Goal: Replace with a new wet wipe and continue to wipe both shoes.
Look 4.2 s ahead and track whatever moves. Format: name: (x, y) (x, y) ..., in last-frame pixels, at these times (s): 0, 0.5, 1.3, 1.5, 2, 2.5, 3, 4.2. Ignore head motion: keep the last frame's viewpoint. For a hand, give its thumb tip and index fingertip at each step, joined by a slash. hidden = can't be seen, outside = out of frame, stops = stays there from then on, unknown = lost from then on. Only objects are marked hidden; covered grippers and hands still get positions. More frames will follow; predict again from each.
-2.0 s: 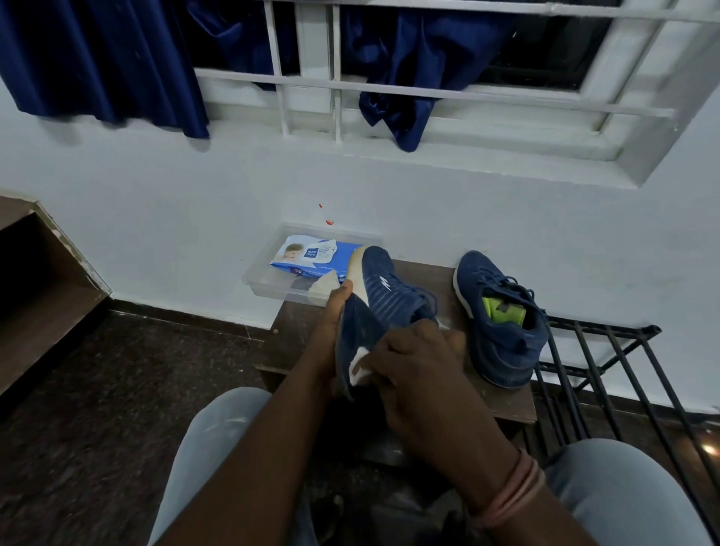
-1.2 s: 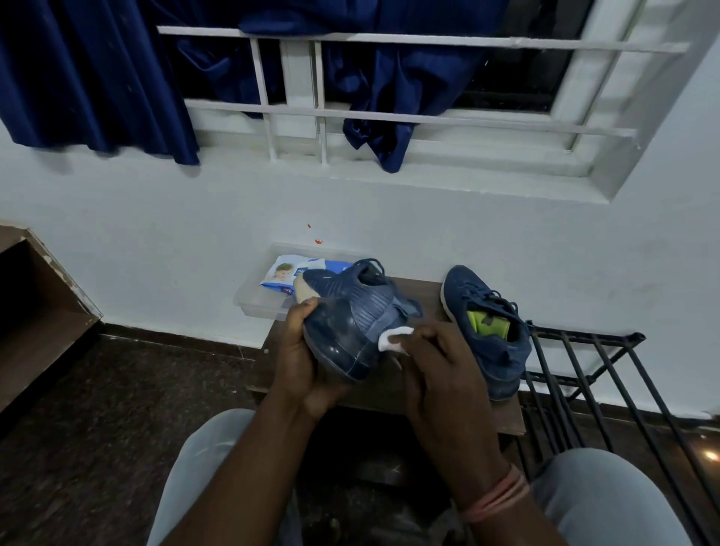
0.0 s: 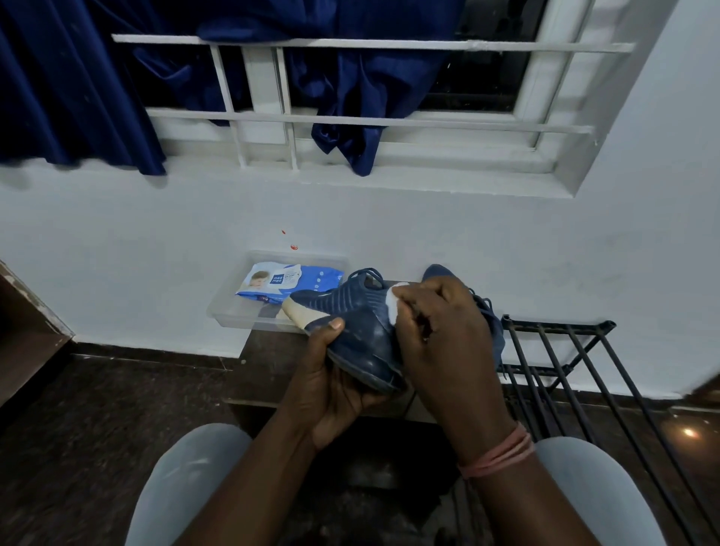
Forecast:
navy blue sneaker (left foot): (352, 322) (348, 320) (341, 312) (338, 310) (359, 321) (402, 344) (390, 395) (374, 380)
white wet wipe: (394, 301) (388, 305) (385, 302) (382, 305) (405, 314) (441, 311) (400, 352) (388, 369)
left hand: (354, 321)/(379, 316) (346, 323)/(375, 319) (349, 319)/(369, 310) (341, 321)/(364, 309) (349, 336)/(381, 317) (379, 360)/(365, 334) (403, 365)/(372, 393) (376, 375)/(396, 383)
right hand: (406, 305)/(397, 294) (397, 316)/(388, 313) (391, 309)/(384, 307) (390, 307)/(383, 310) (416, 318)/(409, 309) (435, 303)/(427, 306) (408, 351)/(390, 347) (403, 370)/(390, 365)

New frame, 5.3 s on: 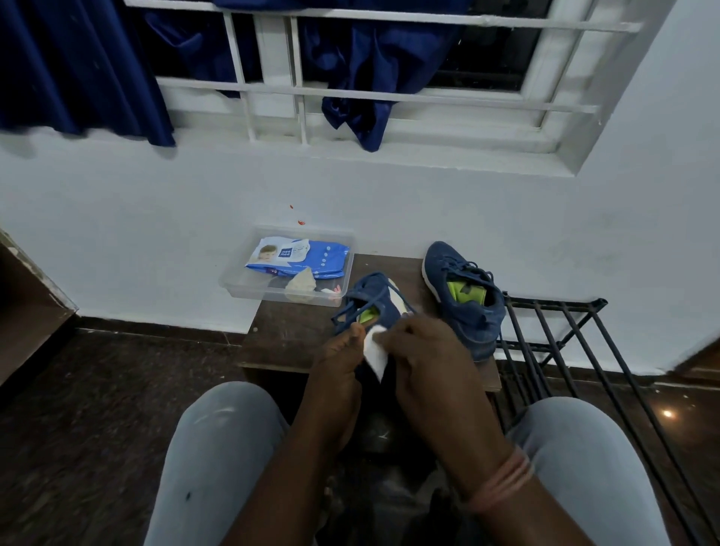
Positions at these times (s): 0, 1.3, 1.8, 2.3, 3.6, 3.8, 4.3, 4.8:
navy blue sneaker (left foot): (375, 315) (388, 320) (396, 371) (395, 372) (375, 341) (375, 341) (380, 341) (402, 322)
white wet wipe: (375, 349) (381, 342) (394, 377) (390, 363) (387, 379) (397, 389) (405, 392) (446, 303)
left hand: (365, 334)/(386, 337) (376, 324)/(397, 330) (393, 338)/(397, 351) (386, 333)/(394, 344) (360, 327)/(373, 336) (362, 325)/(375, 334) (359, 320)/(373, 326) (425, 281)/(443, 291)
right hand: (395, 358)/(380, 351) (399, 357)/(389, 337) (426, 383)/(414, 377) (414, 360)/(406, 354) (403, 394)/(400, 394) (411, 394)/(403, 398) (421, 387)/(409, 384) (457, 311)/(442, 299)

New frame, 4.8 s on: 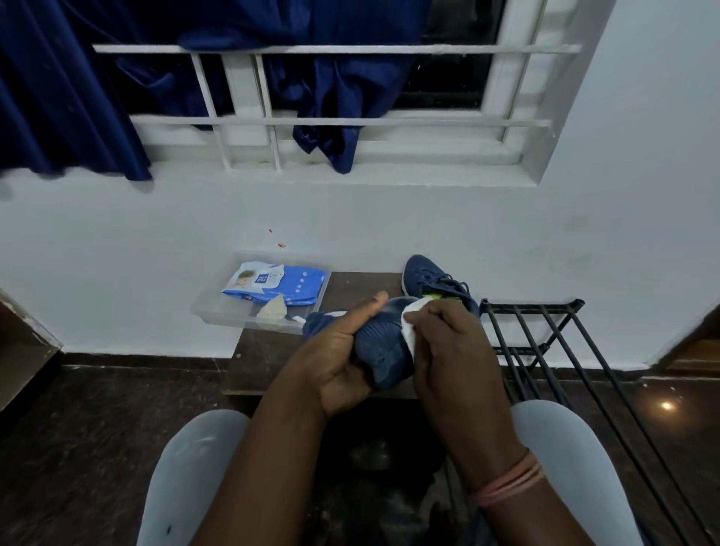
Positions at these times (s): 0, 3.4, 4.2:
navy blue sneaker (left foot): (374, 340) (322, 337) (335, 337)
white wet wipe: (412, 320) (360, 342) (314, 361)
left hand: (392, 299)/(411, 307) (263, 346)/(288, 326) (306, 343)/(317, 334)
right hand: (421, 327)/(408, 315) (379, 350)/(364, 340) (324, 355)/(312, 352)

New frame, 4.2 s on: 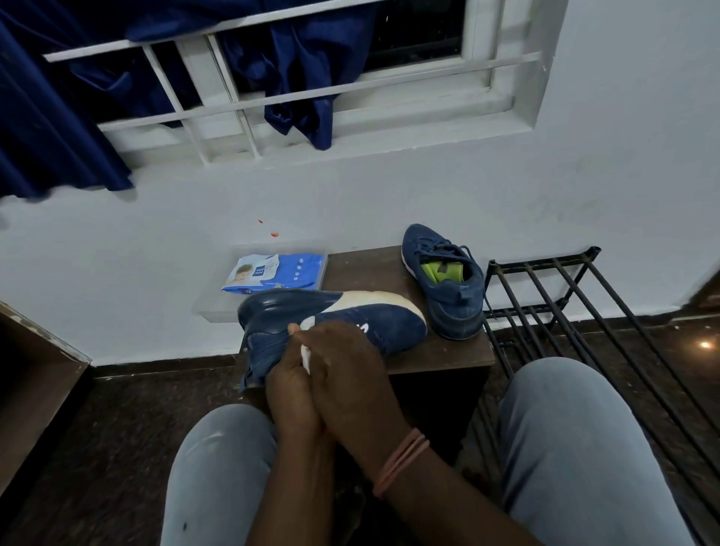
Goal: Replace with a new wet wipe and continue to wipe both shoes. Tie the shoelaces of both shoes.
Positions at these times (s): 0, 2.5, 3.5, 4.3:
navy blue sneaker (left foot): (326, 320) (370, 278) (375, 300) (375, 300)
white wet wipe: (305, 347) (404, 308) (379, 262) (319, 251)
left hand: (298, 329)/(310, 319) (294, 294)/(337, 308) (311, 300)/(311, 291) (304, 256)/(309, 256)
right hand: (314, 340)/(303, 338) (398, 304)/(393, 312) (385, 261)/(378, 262) (330, 247)/(327, 239)

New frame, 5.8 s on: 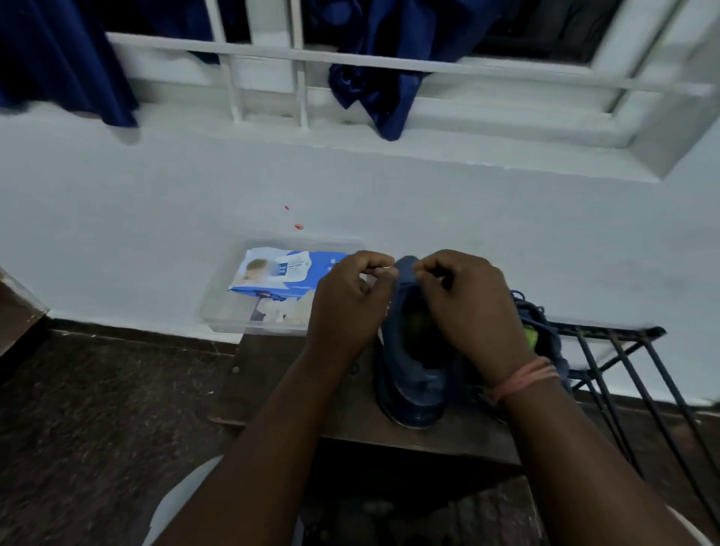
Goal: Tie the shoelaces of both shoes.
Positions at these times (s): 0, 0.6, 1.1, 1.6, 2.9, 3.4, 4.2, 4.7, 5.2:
navy blue sneaker (right foot): (531, 343) (507, 345) (520, 352) (510, 351) (504, 349) (509, 349) (518, 352) (505, 367) (500, 372)
left hand: (390, 270)/(390, 264) (470, 321)/(471, 288) (514, 305)/(506, 297) (435, 267)/(433, 248) (506, 315)/(505, 299) (499, 310)/(498, 296) (506, 334)/(491, 322) (481, 273)/(483, 275) (475, 299)/(477, 305)
right hand: (425, 272)/(416, 276) (548, 351)/(531, 325) (555, 295)/(570, 319) (519, 335)/(533, 320) (489, 366)/(476, 354) unknown

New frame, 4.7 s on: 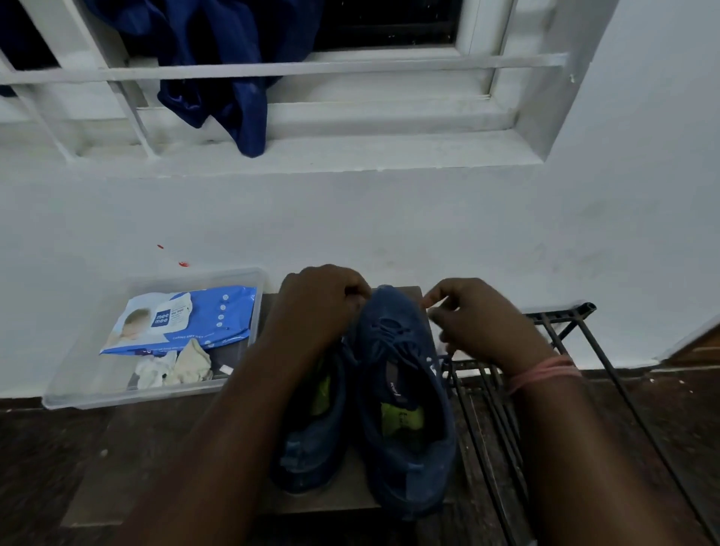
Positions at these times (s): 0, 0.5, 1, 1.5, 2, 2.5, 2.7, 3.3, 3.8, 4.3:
left hand: (363, 294)/(371, 294) (371, 319)/(375, 326) (383, 309)/(390, 312) (372, 318)/(382, 320) (369, 313)/(378, 317) (371, 317)/(377, 314) (374, 312)/(377, 317) (359, 324)/(378, 325) (374, 325)/(374, 324) (366, 314)/(374, 318)
right hand: (435, 313)/(425, 315) (413, 329)/(407, 340) (410, 310)/(401, 318) (413, 326)/(405, 326) (408, 320)/(401, 328) (415, 328)/(413, 327) (405, 318)/(407, 328) (410, 336)/(405, 336) (415, 329)/(409, 324) (401, 308)/(401, 321)

